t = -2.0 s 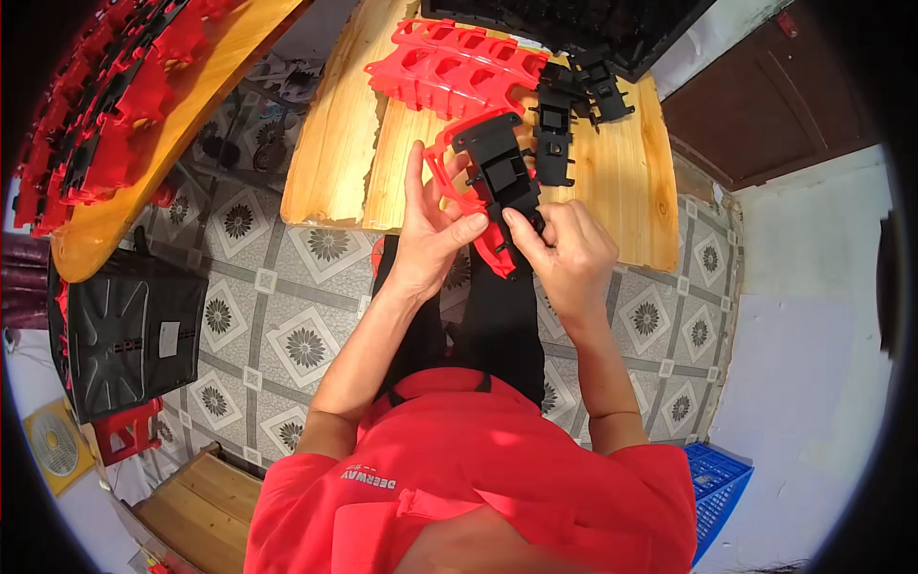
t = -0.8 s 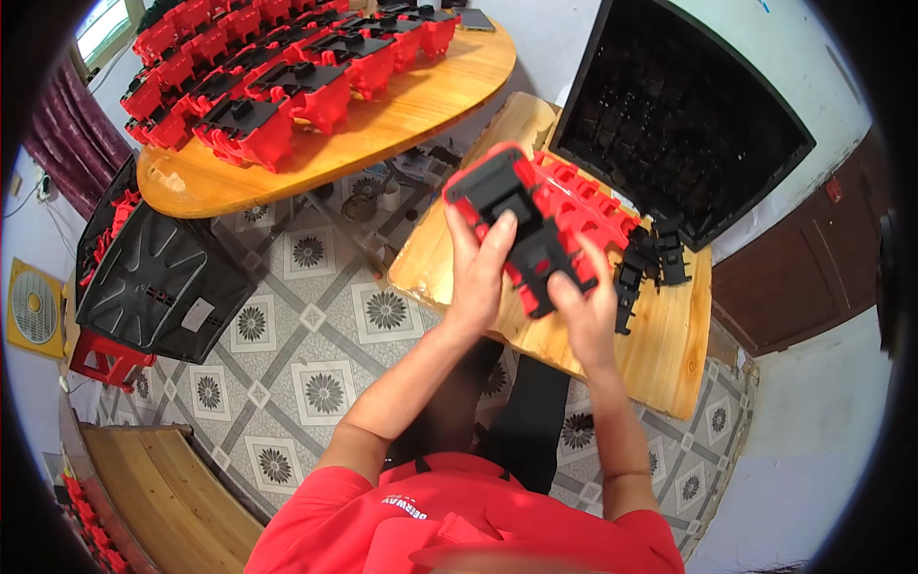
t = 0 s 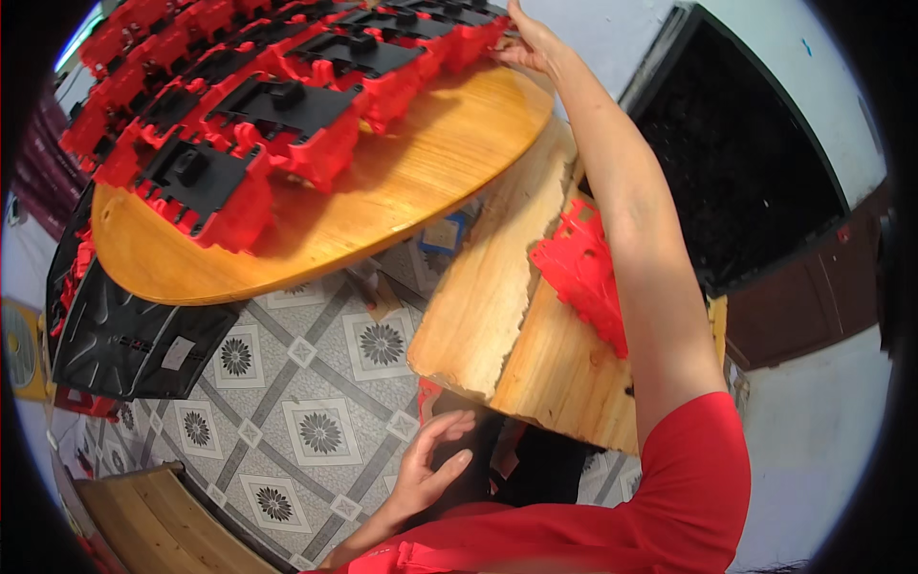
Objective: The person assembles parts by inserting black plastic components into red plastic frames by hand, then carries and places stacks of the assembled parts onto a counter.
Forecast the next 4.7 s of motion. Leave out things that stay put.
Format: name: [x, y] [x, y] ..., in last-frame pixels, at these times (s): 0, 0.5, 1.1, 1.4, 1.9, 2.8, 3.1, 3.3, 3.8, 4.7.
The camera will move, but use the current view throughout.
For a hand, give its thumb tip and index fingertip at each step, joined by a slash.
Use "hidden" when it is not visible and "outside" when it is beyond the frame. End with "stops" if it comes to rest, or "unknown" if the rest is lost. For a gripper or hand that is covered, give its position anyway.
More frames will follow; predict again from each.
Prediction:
red plastic frame: hidden hidden hidden hidden hidden [594, 359] [557, 386] [565, 373] [577, 384] [531, 373]
black plastic base plate: [649, 350] [649, 350] [649, 350] [649, 350] [649, 350] [649, 350] [650, 347] [650, 356] [629, 394] [547, 366]
black plastic base plate: hidden hidden [603, 432] [647, 448] [707, 380] [707, 416] stops
left hand: [470, 457]/[460, 414] [534, 486]/[547, 463] [548, 484]/[559, 462] [579, 484]/[591, 463] [622, 395]/[643, 377] [610, 368]/[560, 299] [554, 388]/[537, 341] [560, 376]/[534, 331] [588, 396]/[548, 332] [550, 358]/[519, 311]
right hand: [503, 3]/[487, 23] [824, 377]/[813, 364] [580, 424]/[593, 443] [652, 448]/[655, 456] [688, 380]/[711, 356] [608, 422]/[620, 408] [660, 345]/[665, 333] [657, 355]/[661, 343] [610, 430]/[634, 414] [587, 380]/[601, 335]

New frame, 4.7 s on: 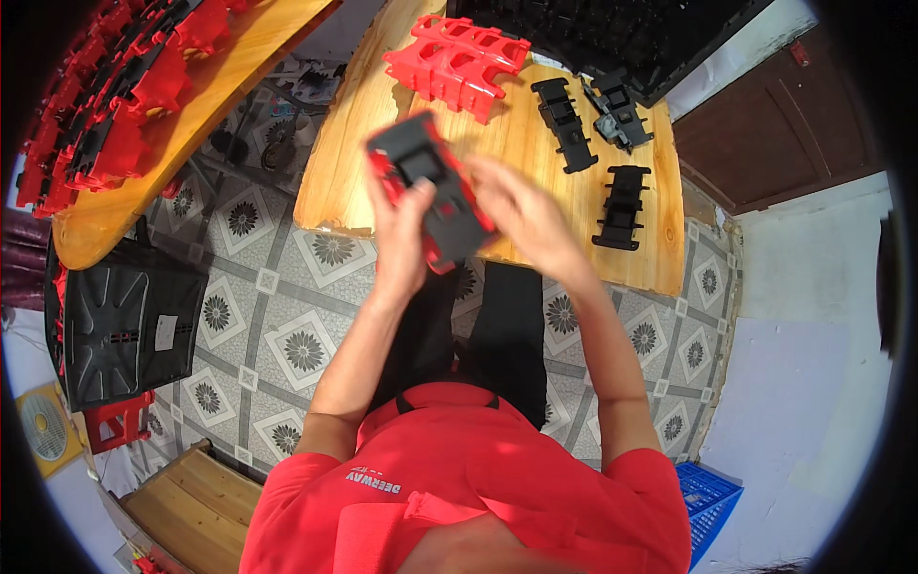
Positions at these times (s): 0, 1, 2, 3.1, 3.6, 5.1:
red plastic frame: [413, 201] [410, 38] stops
black plastic base plate: [432, 191] [410, 19] stops
red plastic frame: hidden [532, 103] [445, 197] [454, 210] [446, 229] [399, 97]
black plastic base plate: [564, 125] [564, 125] [559, 179] [490, 188] [471, 218] [396, 72]
left hand: [419, 176]/[385, 142] [503, 86]/[480, 55] [396, 188]/[424, 174] [456, 210]/[428, 158] [474, 220]/[408, 158] [531, 194]/[515, 163]
right hand: [472, 193]/[485, 146] [532, 120]/[549, 97] [578, 185]/[567, 163] [500, 245]/[511, 217] [482, 211]/[497, 161] [636, 194]/[638, 171]

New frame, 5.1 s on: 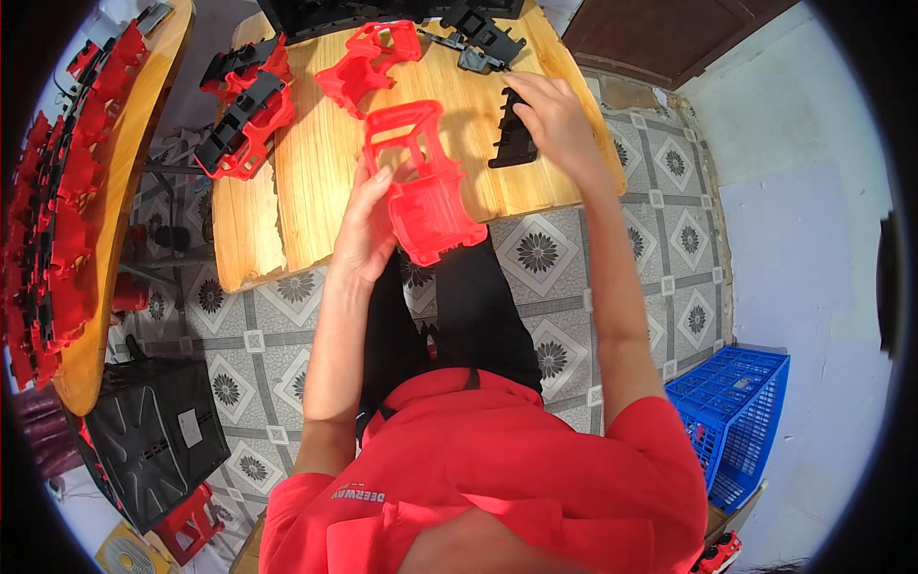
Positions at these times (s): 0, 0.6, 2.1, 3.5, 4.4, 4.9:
red plastic frame: [258, 136] [258, 136] [245, 118] [253, 103] stops
black plastic base plate: [238, 121] [238, 121] [234, 102] [237, 94] stops
red plastic frame: [420, 184] [389, 197] [261, 169] [251, 151] stops
black plastic base plate: [516, 129] [400, 175] [247, 152] [234, 138] stops
red plastic frame: [367, 63] [367, 63] [367, 63] [365, 157] [355, 179] [307, 238]
black plastic base plate: [473, 57] [473, 57] [473, 57] [488, 110] [375, 160] [310, 217]
left hand: [387, 170]/[378, 143] [372, 196]/[330, 163] [221, 160]/[218, 174] [315, 142]/[364, 135] [374, 178]/[327, 151] [317, 225]/[267, 218]
right hand: [518, 110]/[509, 86] [444, 207]/[461, 187] [286, 110]/[261, 67] [474, 96]/[468, 88] [405, 190]/[446, 185] [374, 232]/[363, 180]

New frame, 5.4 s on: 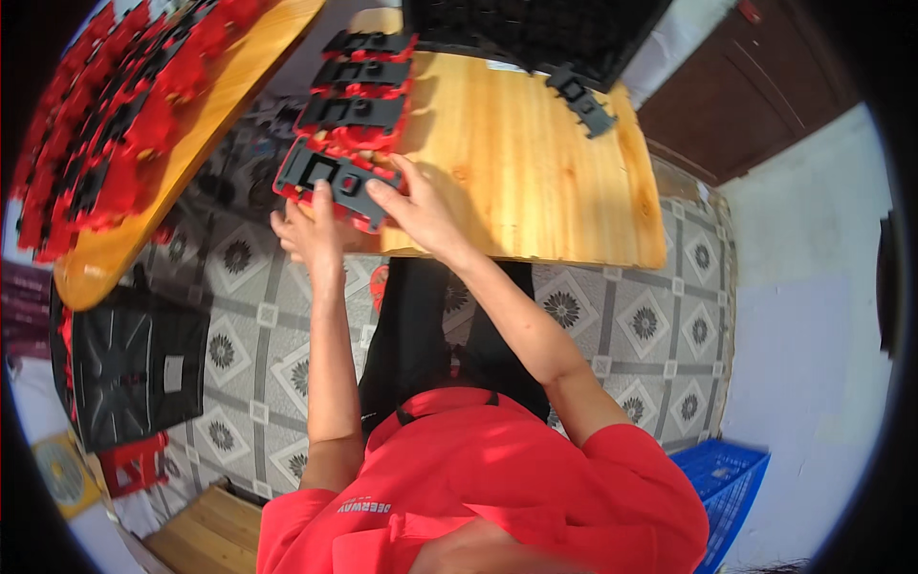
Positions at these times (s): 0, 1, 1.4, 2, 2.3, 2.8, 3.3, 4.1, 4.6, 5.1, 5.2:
red plastic frame: [336, 195] [359, 171] stops
black plastic base plate: [339, 182] hidden hidden hidden hidden [355, 147] stops
long stack of red plastic frames: hidden [578, 186] [567, 181] [567, 194] [646, 205] [723, 236] [599, 171] [552, 145] [557, 147] [542, 146] [542, 146]
red plastic frame: hidden hidden hidden hidden hidden hidden hidden [643, 246] [615, 253] [682, 280] [700, 292]
left hand: [329, 179]/[294, 198] [511, 294]/[499, 289] [532, 241]/[509, 265] [543, 258]/[546, 266] [606, 282]/[610, 285] [643, 326]/[608, 263] [514, 146]/[480, 112] [639, 190]/[659, 171] [618, 192]/[639, 169] [640, 209]/[667, 193] [659, 247]/[674, 198]
right hand: [379, 184]/[396, 162] [615, 260]/[614, 258] [557, 165]/[574, 152] [562, 186]/[572, 164] [655, 195]/[671, 175] [777, 259]/[796, 250] [650, 195]/[676, 198] [658, 272]/[658, 270] [603, 259]/[624, 250] [685, 301]/[680, 290] [704, 310]/[698, 294]

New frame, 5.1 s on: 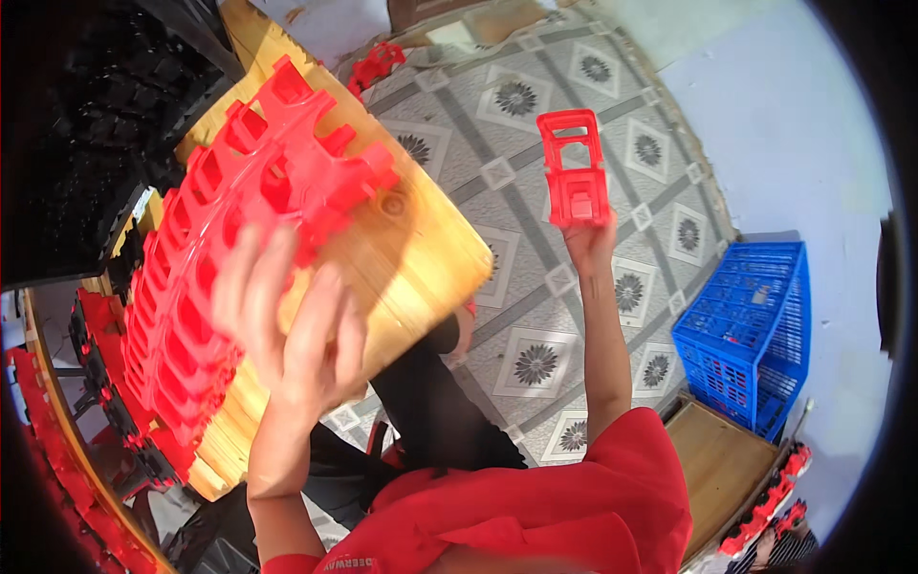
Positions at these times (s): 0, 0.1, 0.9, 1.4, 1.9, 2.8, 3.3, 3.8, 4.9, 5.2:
red plastic frame: [140, 405] [140, 405] [140, 405] [140, 405] [140, 405] [140, 405] [140, 405] [140, 405] [137, 423] [140, 427]
red plastic frame: [574, 168] [604, 197] [273, 506] [275, 493] [273, 487] [265, 460] [254, 490] [240, 501] [218, 459] [215, 454]
black plastic base plate: hidden hidden [138, 248] [152, 319] [174, 313] [224, 488] [244, 503] [232, 513] [203, 476] [202, 473]
left hand: [334, 297]/[326, 256] [408, 339]/[349, 243] [275, 550]/[224, 454] [279, 536]/[223, 458] [271, 546]/[216, 467] [261, 511]/[200, 444] [263, 534]/[206, 478] [232, 534]/[214, 508] [201, 510]/[195, 494] [202, 499]/[192, 499]
right hand: [597, 194]/[581, 179] [628, 214]/[606, 193] [116, 259]/[120, 224] [152, 321]/[138, 290] [154, 309]/[142, 311] [260, 500]/[258, 503] [274, 514]/[239, 472] [198, 515]/[172, 471] [154, 407]/[123, 366] [145, 400]/[117, 371]

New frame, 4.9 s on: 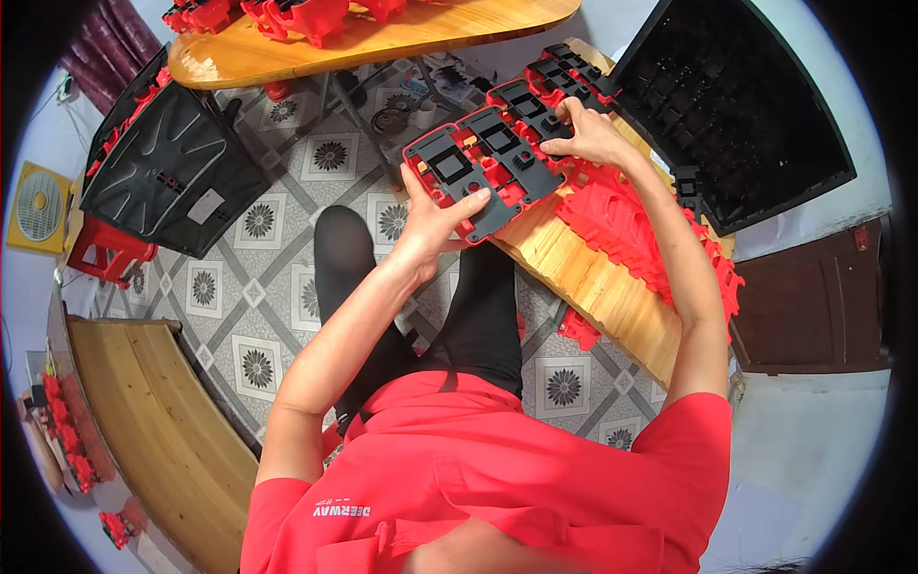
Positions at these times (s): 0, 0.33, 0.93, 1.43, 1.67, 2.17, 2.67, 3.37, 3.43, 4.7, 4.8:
red plastic frame: [579, 76] [579, 76] [579, 76] [579, 76] [579, 76] [579, 76] [579, 76] [546, 72] [548, 83] [113, 511] [113, 511]
black plastic base plate: [581, 67] [581, 67] [581, 67] [581, 67] [581, 67] [581, 67] [581, 67] [553, 63] [555, 74] [103, 513] [103, 513]
red plastic frame: [564, 96] [564, 96] [564, 96] [564, 96] [564, 96] [564, 96] [564, 96] [525, 95] [524, 102] [137, 538] [131, 539]
black plastic base plate: [567, 85] [567, 85] [567, 85] [567, 85] [567, 85] [567, 85] [567, 85] [530, 81] [529, 91] [129, 548] [124, 547]
red plastic frame: [534, 122] [510, 114] [221, 231] [62, 397] [61, 374] [61, 383] hidden hidden hidden [64, 438] [64, 438]
black plastic base plate: [532, 113] [513, 103] [214, 225] [50, 410] [51, 388] [50, 389] hidden hidden hidden [58, 447] [58, 447]
red plastic frame: [505, 162] [487, 158] [235, 282] [82, 432] [76, 404] [70, 422] hidden hidden hidden [76, 459] [76, 459]
black plastic base plate: [511, 151] [493, 145] [217, 287] [66, 445] [62, 418] [57, 429] hidden hidden hidden [68, 466] [68, 466]
red plastic frame: [452, 194] [437, 187] [233, 317] [108, 449] [97, 418] [84, 442] hidden hidden hidden [88, 483] [88, 483]
black plastic base plate: [460, 181] [447, 174] [193, 354] [82, 494] [73, 459] [65, 463] hidden hidden hidden [80, 486] [80, 486]
left hand: [489, 190]/[429, 160] [481, 189]/[415, 152] [225, 352]/[176, 333] [84, 474]/[86, 486] [72, 437]/[80, 451] [86, 436]/[66, 436] [73, 315]/[51, 292] [560, 112]/[484, 88] [550, 125]/[469, 92] [124, 545]/[129, 543] [118, 538]/[122, 534]
right hand: [544, 147]/[562, 114] [536, 132]/[548, 99] [269, 217]/[263, 177] [61, 409]/[49, 381] [55, 386]/[47, 363] [63, 404]/[49, 373] [318, 271]/[305, 244] [567, 87]/[574, 67] [561, 96]/[570, 75] [139, 495]/[120, 488] [166, 473]/[150, 468]

